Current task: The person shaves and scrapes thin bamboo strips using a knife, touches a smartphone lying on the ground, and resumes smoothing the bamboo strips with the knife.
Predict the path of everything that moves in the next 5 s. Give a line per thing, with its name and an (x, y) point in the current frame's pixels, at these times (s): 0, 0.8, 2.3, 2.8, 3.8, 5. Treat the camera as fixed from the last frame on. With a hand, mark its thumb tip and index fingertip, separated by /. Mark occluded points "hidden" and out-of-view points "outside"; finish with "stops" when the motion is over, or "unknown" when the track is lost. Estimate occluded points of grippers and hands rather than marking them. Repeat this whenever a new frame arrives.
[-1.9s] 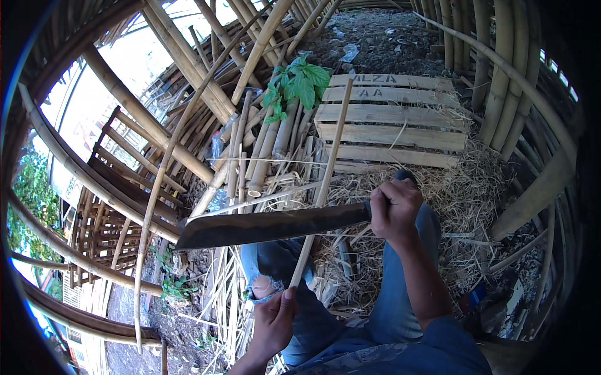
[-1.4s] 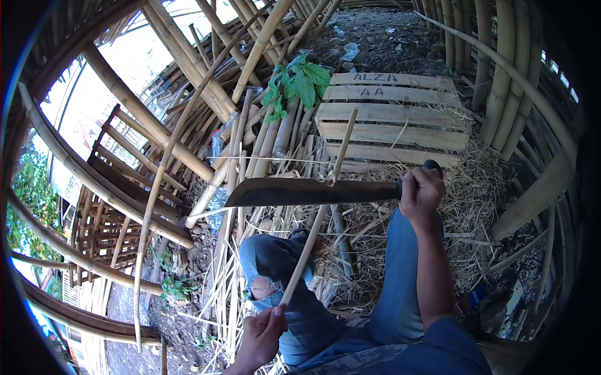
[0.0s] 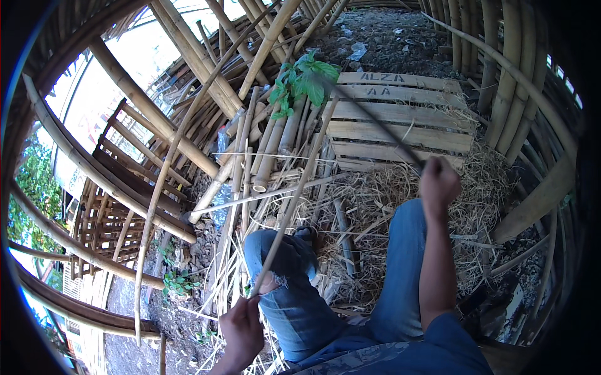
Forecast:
long dark-bladed machete: (383, 128) (412, 170) (384, 261) (404, 244) (379, 265) (433, 238)
thin pale bamboo strip: (296, 197) (374, 239) (390, 287) (330, 342) (400, 283) (318, 297)
left hand: (254, 299)/(256, 311) (361, 258)/(361, 273) (345, 326)/(338, 342) (262, 368)/outside (382, 297)/(373, 313) (264, 344)/(263, 357)
right hand: (435, 163)/(429, 172) (419, 242)/(422, 250) (435, 280)/(435, 286) (443, 278)/(440, 286) (426, 282)/(427, 287) (441, 284)/(435, 290)

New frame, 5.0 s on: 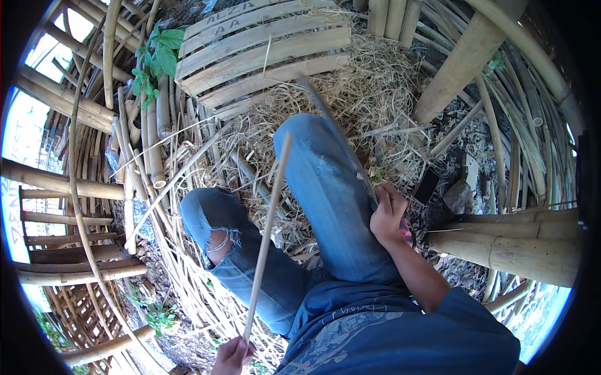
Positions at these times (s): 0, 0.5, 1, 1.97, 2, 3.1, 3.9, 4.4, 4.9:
long dark-bladed machete: (346, 145) (291, 201) (295, 209) (329, 159) (334, 153) (377, 133) (376, 133) (428, 146) (334, 157)
thin pale bamboo strip: (261, 262) (317, 215) (321, 216) (291, 288) (289, 292) (53, 147) (147, 79) (312, 194) (314, 187)
left hand: (245, 337)/(255, 348) (315, 232)/(312, 235) (314, 250)/(311, 248) (250, 367)/(254, 365) (246, 371)/(250, 368) (52, 222)/(48, 238) (153, 263)/(148, 246) (272, 313)/(274, 283) (307, 223)/(306, 215)
right hand: (379, 189)/(377, 198) (360, 198)/(361, 204) (362, 200)/(365, 204) (381, 189)/(379, 195) (383, 189)/(379, 195) (389, 182)/(383, 190) (388, 180)/(382, 184) (413, 193)/(394, 197) (378, 194)/(373, 211)

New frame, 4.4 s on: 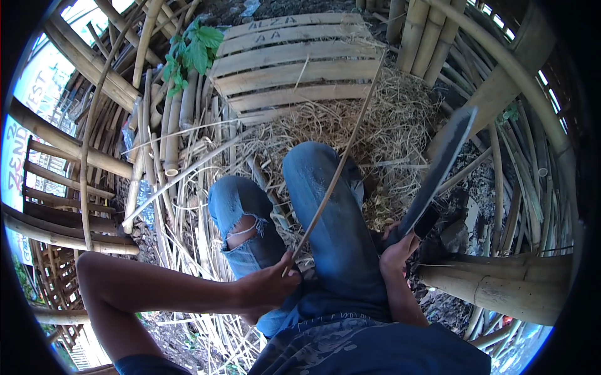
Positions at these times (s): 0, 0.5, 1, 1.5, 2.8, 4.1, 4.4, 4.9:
long dark-bladed machete: (433, 183) (346, 181) (320, 194) (293, 223) (336, 194) (393, 168) (323, 195) (327, 202)
thin pale bamboo strip: (320, 211) (324, 205) (336, 216) (333, 218) (321, 268) (310, 234) (334, 235) (340, 242)
left hand: (263, 316)/(270, 288) (313, 236)/(312, 229) (324, 244)/(327, 251) (320, 243)/(327, 259) (271, 328)/(273, 343) (279, 276)/(277, 288) (311, 266)/(307, 277) (317, 274)/(316, 289)
right hand: (412, 224)/(394, 226) (380, 221)/(374, 236) (370, 226)/(367, 235) (361, 229)/(364, 233) (388, 227)/(388, 231) (388, 224)/(382, 230) (354, 234)/(370, 235) (354, 238)/(380, 237)

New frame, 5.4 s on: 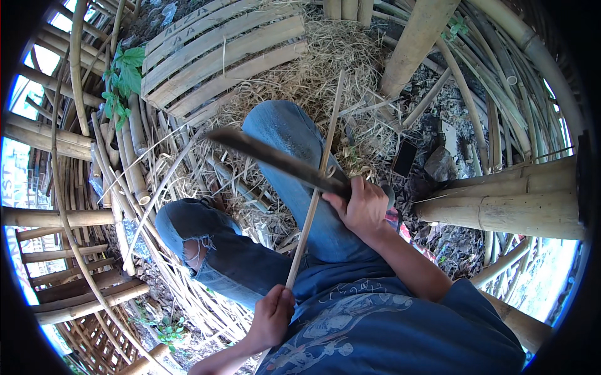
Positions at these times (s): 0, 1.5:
long dark-bladed machete: (294, 168) (329, 125)
left hand: (287, 290)/(292, 303) (280, 310)/(280, 314)
right hand: (325, 196)/(354, 188) (374, 167)/(374, 179)

